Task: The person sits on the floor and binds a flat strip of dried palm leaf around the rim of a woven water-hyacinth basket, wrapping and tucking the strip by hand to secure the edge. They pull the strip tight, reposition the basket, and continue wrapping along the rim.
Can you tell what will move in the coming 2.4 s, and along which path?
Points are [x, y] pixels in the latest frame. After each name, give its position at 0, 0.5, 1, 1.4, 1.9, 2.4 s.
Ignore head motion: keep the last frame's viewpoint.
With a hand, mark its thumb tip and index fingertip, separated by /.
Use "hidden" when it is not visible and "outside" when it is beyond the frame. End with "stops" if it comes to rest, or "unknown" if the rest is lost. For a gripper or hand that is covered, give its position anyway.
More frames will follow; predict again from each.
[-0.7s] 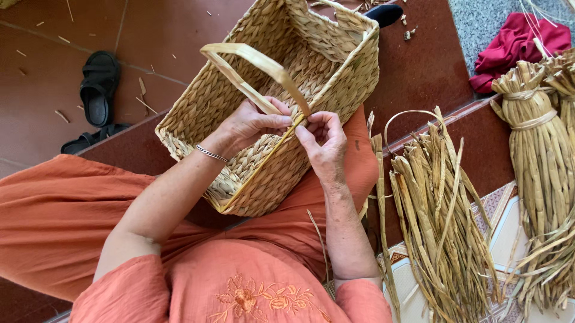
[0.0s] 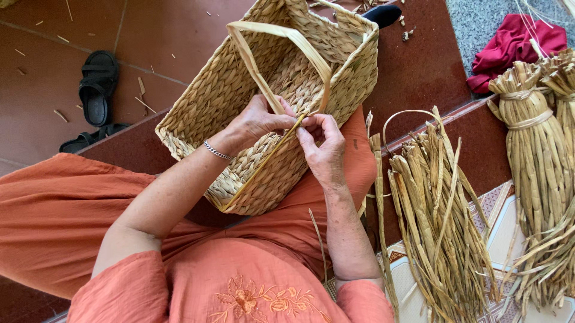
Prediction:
woven water-hyacinth basket: [270, 100] [269, 101] [268, 100] [265, 100] [262, 101] [267, 112]
flat dried palm leaf strip: [261, 28] [240, 55] [246, 43] [259, 55] [297, 134] [347, 202]
left hand: [299, 123]/[294, 116] [295, 121]/[292, 116] [294, 131]/[294, 114] [292, 130]/[287, 126] [293, 132]/[302, 108] [293, 138]/[299, 124]
right hand: [300, 129]/[306, 123] [299, 129]/[306, 122] [307, 127]/[312, 128] [323, 141]/[326, 146] [363, 205]/[369, 207] [401, 259]/[405, 262]

